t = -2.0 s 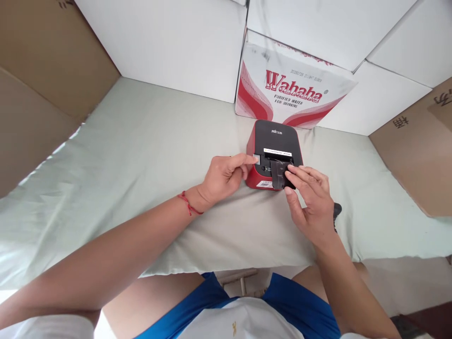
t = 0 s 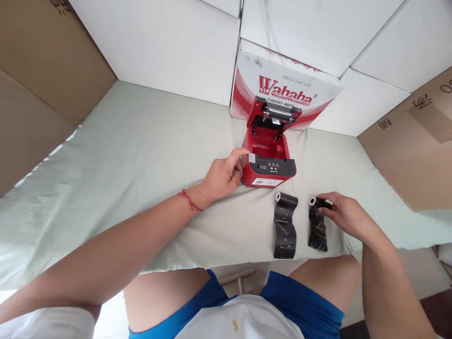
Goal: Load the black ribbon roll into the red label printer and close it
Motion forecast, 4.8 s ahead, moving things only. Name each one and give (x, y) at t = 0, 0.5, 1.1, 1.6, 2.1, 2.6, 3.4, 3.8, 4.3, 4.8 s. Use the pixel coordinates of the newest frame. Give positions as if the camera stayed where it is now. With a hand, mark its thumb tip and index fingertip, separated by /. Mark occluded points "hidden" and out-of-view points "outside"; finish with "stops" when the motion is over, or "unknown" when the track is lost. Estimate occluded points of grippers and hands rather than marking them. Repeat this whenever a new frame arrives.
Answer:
black ribbon roll with white core: (319, 218) (277, 161) (273, 166) (274, 170) (270, 166) (270, 166) (270, 166) (272, 161) (326, 197) (301, 211)
left hand: (235, 174)/(250, 155) (234, 170)/(250, 150) (246, 177)/(269, 171) (248, 180)/(269, 175) (235, 172)/(260, 145) (233, 164)/(255, 159) (238, 170)/(253, 166) (239, 172)/(256, 159) (236, 172)/(253, 154) (236, 172)/(252, 155)
right hand: (321, 207)/(315, 202) (284, 150)/(278, 141) (267, 147)/(260, 148) (286, 132)/(275, 137) (283, 157)/(271, 157) (288, 176)/(274, 170) (280, 151)/(284, 169) (269, 155)/(265, 156) (333, 190)/(328, 188) (287, 210)/(280, 206)

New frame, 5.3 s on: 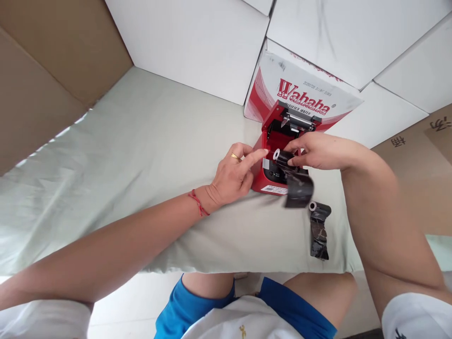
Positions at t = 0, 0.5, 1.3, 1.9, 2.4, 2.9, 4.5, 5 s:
black ribbon roll with white core: (294, 173) (288, 176) (289, 178) (289, 178) (289, 178) (286, 174) (292, 211) (292, 211)
black ribbon roll with white core: (319, 226) (319, 226) (319, 226) (319, 226) (319, 226) (319, 226) (315, 203) (284, 172)
left hand: (247, 171)/(267, 153) (260, 184)/(283, 181) (251, 176)/(276, 156) (249, 170)/(272, 166) (248, 176)/(265, 171) (246, 179)/(266, 169) (244, 173)/(261, 152) (258, 178)/(280, 171)

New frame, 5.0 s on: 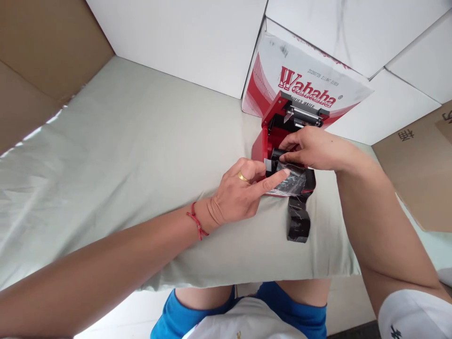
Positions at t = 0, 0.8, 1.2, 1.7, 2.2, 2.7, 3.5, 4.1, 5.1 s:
black ribbon roll with white core: (298, 216) (298, 216) (298, 216) (298, 216) (298, 216) (298, 216) (298, 216) (320, 239) (288, 180)
black ribbon roll with white core: (289, 174) (291, 179) (288, 179) (288, 179) (288, 179) (288, 175) (339, 216) hidden (312, 226)
left hand: (259, 181)/(284, 173) (263, 189)/(287, 190) (251, 175)/(279, 151) (246, 170)/(269, 168) (249, 174)/(267, 173) (248, 177)/(270, 170) (244, 177)/(265, 160) (241, 171)/(260, 152) (260, 189)/(282, 185)
right hand: (282, 158)/(279, 159) (311, 125)/(301, 121) (297, 166)/(288, 162) (303, 174)/(289, 172) (302, 189)/(285, 185) (287, 152)/(283, 158) (345, 202)/(337, 201) (318, 224)/(301, 220) (278, 151)/(273, 152)

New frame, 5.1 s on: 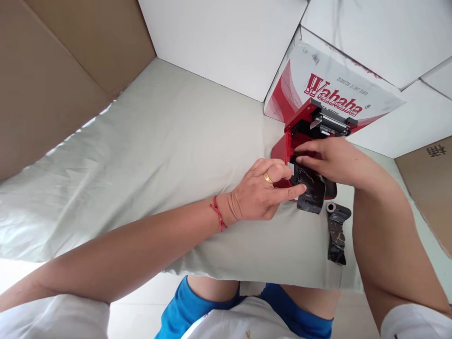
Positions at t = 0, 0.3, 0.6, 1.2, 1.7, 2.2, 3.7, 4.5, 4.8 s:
black ribbon roll with white core: (311, 186) (311, 188) (308, 231) stops
black ribbon roll with white core: (337, 229) (337, 229) (337, 229) (337, 229) (337, 229) (337, 229) (339, 233) (314, 165) (315, 173)
left hand: (279, 191)/(304, 189) (279, 192)/(303, 195) (276, 183)/(302, 170) (271, 174)/(298, 164) (266, 177)/(291, 176) (267, 180)/(291, 175) (269, 177)/(295, 168) (275, 176)/(304, 164) (281, 185)/(316, 163)
right hand: (300, 155)/(294, 156) (336, 115)/(333, 102) (321, 162)/(310, 164) (322, 170)/(308, 163) (322, 200)/(312, 187) (318, 156)/(312, 164) (340, 215)/(331, 204) (309, 165)/(302, 161) (304, 166)/(295, 166)

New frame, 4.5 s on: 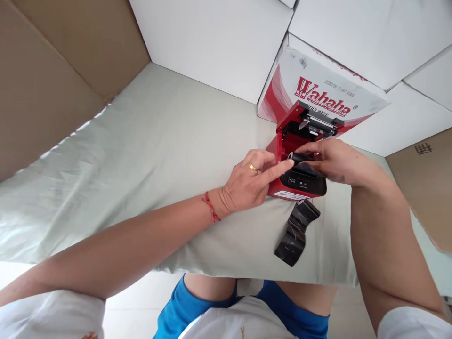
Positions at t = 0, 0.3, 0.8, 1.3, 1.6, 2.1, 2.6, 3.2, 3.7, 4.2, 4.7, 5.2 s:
black ribbon roll with white core: (298, 228) (298, 228) (298, 228) (298, 228) (298, 228) (298, 228) (298, 228) (298, 228) (298, 228) (298, 228) (297, 226) (306, 170)
black ribbon roll with white core: (302, 164) (304, 171) (306, 175) (302, 182) (301, 184) (305, 179) (305, 179) (305, 179) (301, 177) (349, 213) (329, 234) (329, 234)
left hand: (266, 175)/(293, 163) (272, 183)/(302, 161) (269, 183)/(292, 163) (271, 183)/(298, 184) (268, 184)/(296, 185) (262, 172)/(296, 152) (262, 172)/(286, 170) (262, 174)/(281, 175) (259, 178)/(283, 172) (258, 177)/(281, 160) (261, 176)/(286, 167) (264, 177)/(283, 164)
right hand: (299, 164)/(293, 160) (295, 165)/(287, 166) (292, 164)/(284, 164) (306, 155)/(294, 151) (335, 109)/(325, 106) (321, 168)/(305, 166) (317, 178)/(305, 169) (311, 194)/(303, 193) (293, 164)/(286, 161) (353, 184)/(347, 176) (309, 213)/(302, 208) (314, 164)/(308, 156)

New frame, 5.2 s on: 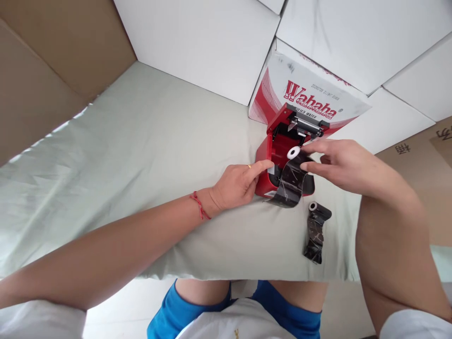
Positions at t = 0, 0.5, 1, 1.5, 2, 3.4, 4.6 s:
black ribbon roll with white core: (293, 170) (297, 183) (297, 184) (297, 184) (297, 184) (310, 179) (294, 222)
black ribbon roll with white core: (316, 228) (316, 228) (316, 228) (316, 228) (316, 228) (316, 228) (345, 232)
left hand: (255, 178)/(273, 165) (253, 178)/(279, 167) (251, 177)/(274, 156) (248, 172)/(274, 158) (250, 168)/(274, 170) (252, 176)/(273, 167) (248, 178)/(272, 166)
right hand: (302, 164)/(297, 157) (285, 164)/(278, 168) (307, 127)/(300, 118) (301, 165)/(288, 166) (300, 194)/(291, 187) (322, 168)/(317, 155) (358, 222)/(347, 203)

